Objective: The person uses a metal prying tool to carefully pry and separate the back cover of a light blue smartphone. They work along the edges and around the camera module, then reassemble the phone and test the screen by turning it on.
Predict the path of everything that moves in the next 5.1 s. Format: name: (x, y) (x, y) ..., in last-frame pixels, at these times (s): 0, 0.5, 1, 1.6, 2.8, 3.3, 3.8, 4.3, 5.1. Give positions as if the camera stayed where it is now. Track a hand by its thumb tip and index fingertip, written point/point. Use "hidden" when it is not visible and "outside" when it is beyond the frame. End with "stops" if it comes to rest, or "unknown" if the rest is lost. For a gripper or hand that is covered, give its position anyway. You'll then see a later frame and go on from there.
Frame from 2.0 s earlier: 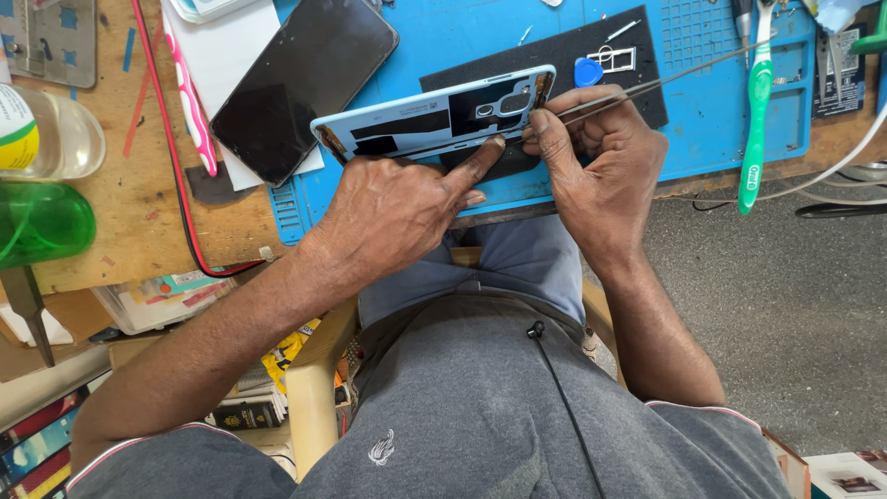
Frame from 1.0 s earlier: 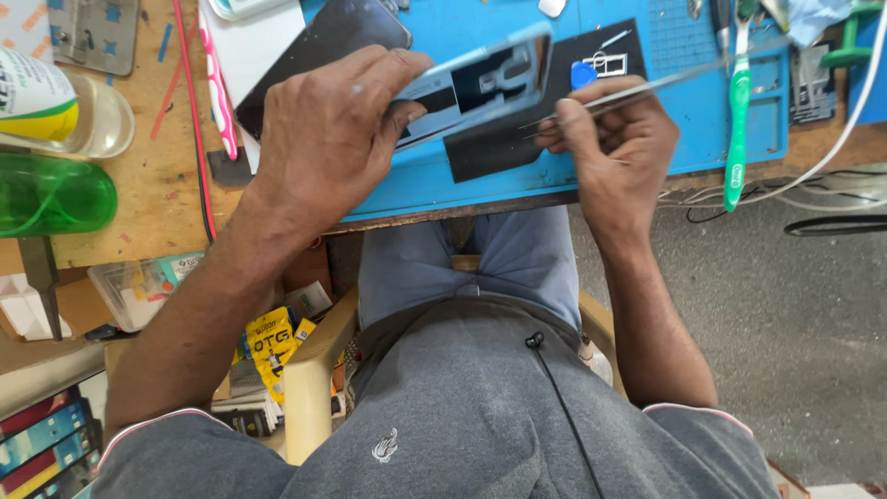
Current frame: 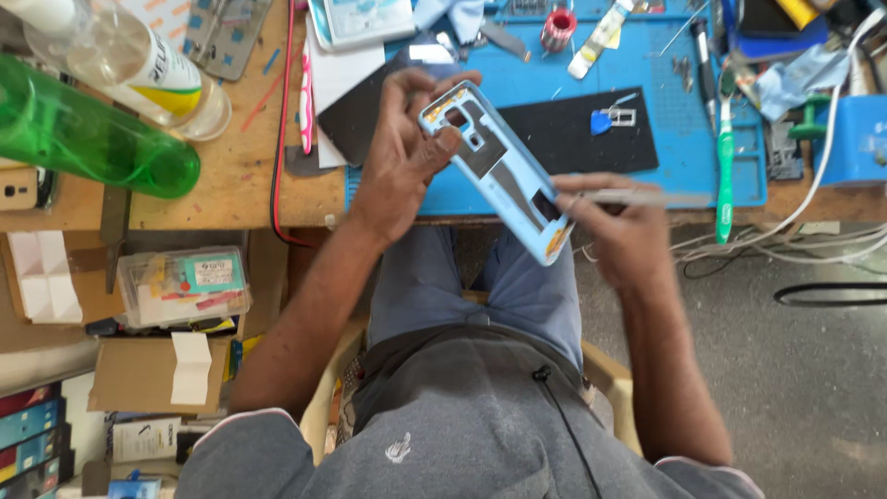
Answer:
light blue phone back cover: (495, 172) (551, 171) (533, 196) (543, 201) (547, 213) stops
metal tweezers (prying tool): (635, 198) (689, 143) (681, 123) (647, 104) (612, 123) (611, 119) (608, 121) (606, 117) (608, 129)
left hand: (451, 130)/(436, 85) (498, 216)/(470, 173) (459, 202)/(464, 177) (473, 181)/(505, 162) (469, 202)/(502, 183) (465, 190)/(498, 184) stops
right hand: (563, 202)/(559, 184) (649, 145)/(644, 129) (649, 127)/(634, 132) (590, 147)/(598, 137) (553, 178)/(561, 162) (553, 174)/(561, 160) (548, 176)/(556, 163) (548, 173)/(556, 161) (549, 183)/(557, 173)

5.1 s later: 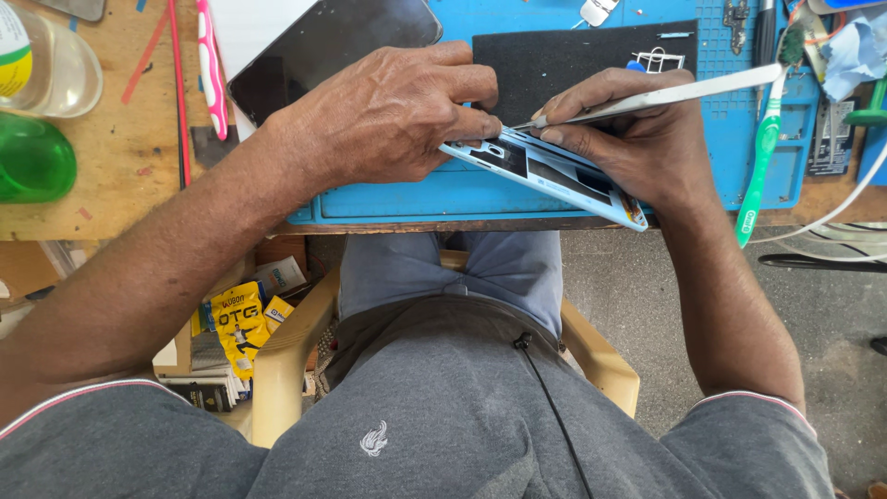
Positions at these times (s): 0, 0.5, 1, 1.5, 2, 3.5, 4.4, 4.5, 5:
light blue phone back cover: (541, 169) (522, 178) (501, 181) (472, 170) (431, 176) (524, 146) (534, 147) stops
metal tweezers (prying tool): (649, 98) (783, 51) (772, 37) (718, 49) (696, 97) stops
left hand: (447, 145)/(490, 134) (461, 134)/(470, 124) (406, 160)/(436, 144) (389, 155)/(409, 135) (358, 172)/(368, 147) (444, 132)/(471, 118) stops
right hand: (550, 133)/(561, 121) (664, 55)/(634, 95) (753, 70)/(762, 50) (656, 106)/(670, 80) (604, 141)/(606, 121) (532, 111)/(529, 88) (529, 103)/(521, 80) (527, 105)/(519, 82) (526, 103)/(511, 87)

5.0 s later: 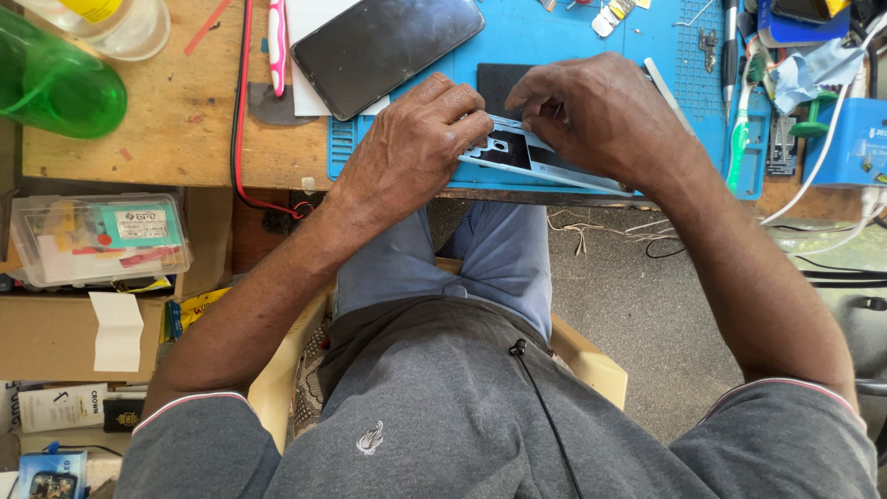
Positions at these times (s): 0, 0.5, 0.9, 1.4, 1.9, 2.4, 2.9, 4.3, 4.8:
right hand: (531, 119)/(518, 104) (529, 121)/(539, 121) (533, 126)/(539, 120) (531, 119)/(535, 116) (538, 115)/(539, 107) (539, 120)/(536, 110) (547, 119)/(536, 112) (531, 133)/(516, 122) (525, 134)/(518, 125)

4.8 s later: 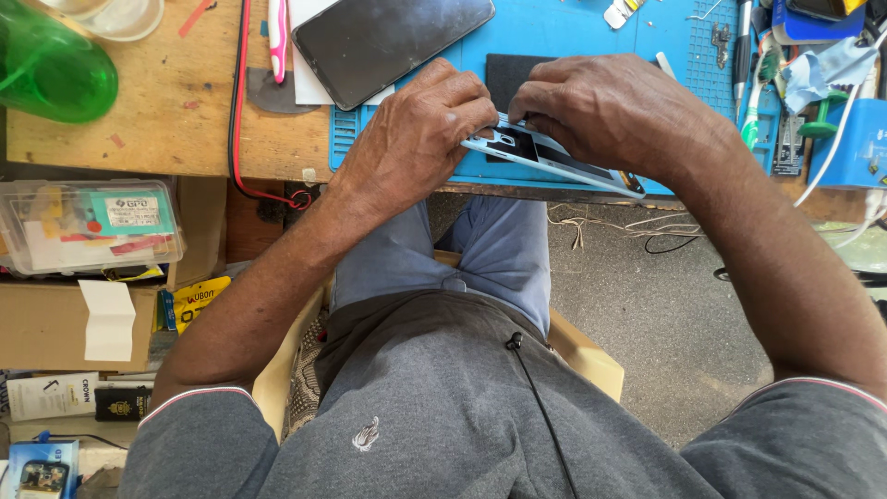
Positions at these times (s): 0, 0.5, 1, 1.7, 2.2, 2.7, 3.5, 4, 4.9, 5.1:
left hand: (464, 132)/(490, 119) (463, 133)/(488, 121) (466, 133)/(489, 122) (469, 134)/(487, 122) (469, 132)/(490, 125) (478, 128)/(491, 127) (473, 129)/(489, 126) (476, 127)/(490, 126) (457, 138)/(495, 120) (454, 137)/(510, 128)
right hand: (534, 128)/(527, 119) (536, 130)/(534, 119) (560, 92)/(548, 66) (568, 105)/(562, 92) (545, 129)/(545, 120) (545, 128)/(541, 118) (539, 126)/(541, 120) (540, 123)/(540, 115) (571, 138)/(561, 126) (567, 133)/(560, 124)

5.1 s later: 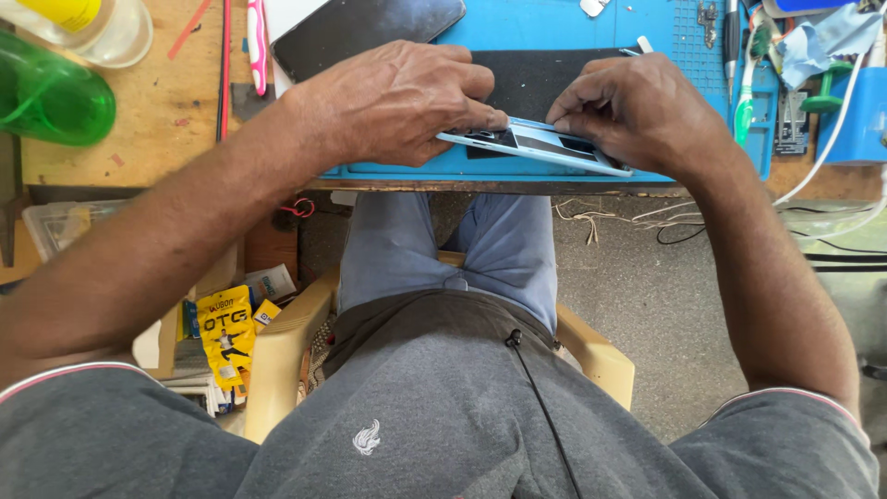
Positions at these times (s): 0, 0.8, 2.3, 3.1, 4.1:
light blue phone back cover: (534, 146) (515, 165) (512, 162) (512, 161) (509, 180)
metal tweezers (prying tool): (646, 46) (646, 46) (651, 80) (640, 67) (628, 76)
left hand: (447, 135)/(503, 123) (406, 144)/(473, 116) (474, 127)/(466, 123) (481, 130)/(466, 127) (470, 137)/(460, 139)
right hand: (564, 124)/(556, 116) (543, 134)/(549, 129) (640, 132)/(641, 98) (639, 67)/(650, 48) (548, 119)/(574, 103)

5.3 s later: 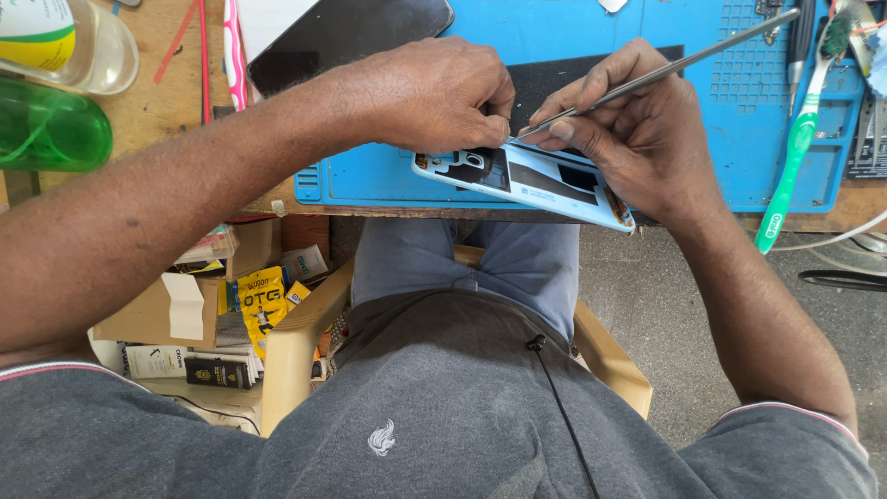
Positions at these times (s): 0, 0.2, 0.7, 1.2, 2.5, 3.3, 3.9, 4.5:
light blue phone back cover: (524, 180) (524, 178) (522, 178) (522, 178) (521, 176) (536, 92) (516, 60) (505, 64)
metal tweezers (prying tool): (657, 75) (661, 73) (655, 72) (653, 75) (653, 76) (648, 82) (743, 37) hidden
left hand: (492, 131)/(477, 130) (489, 130)/(475, 131) (491, 130)/(476, 131) (493, 128)/(476, 131) (491, 128)/(477, 129) outside (457, 71)/(466, 50) (447, 104)/(428, 44)
right hand: (564, 118)/(591, 95) (568, 116)/(598, 96) (563, 116)/(588, 93) (561, 117)/(590, 100) (561, 114)/(590, 94) (582, 132)/(574, 122) (671, 72)/(705, 14) (654, 42)/(651, 33)

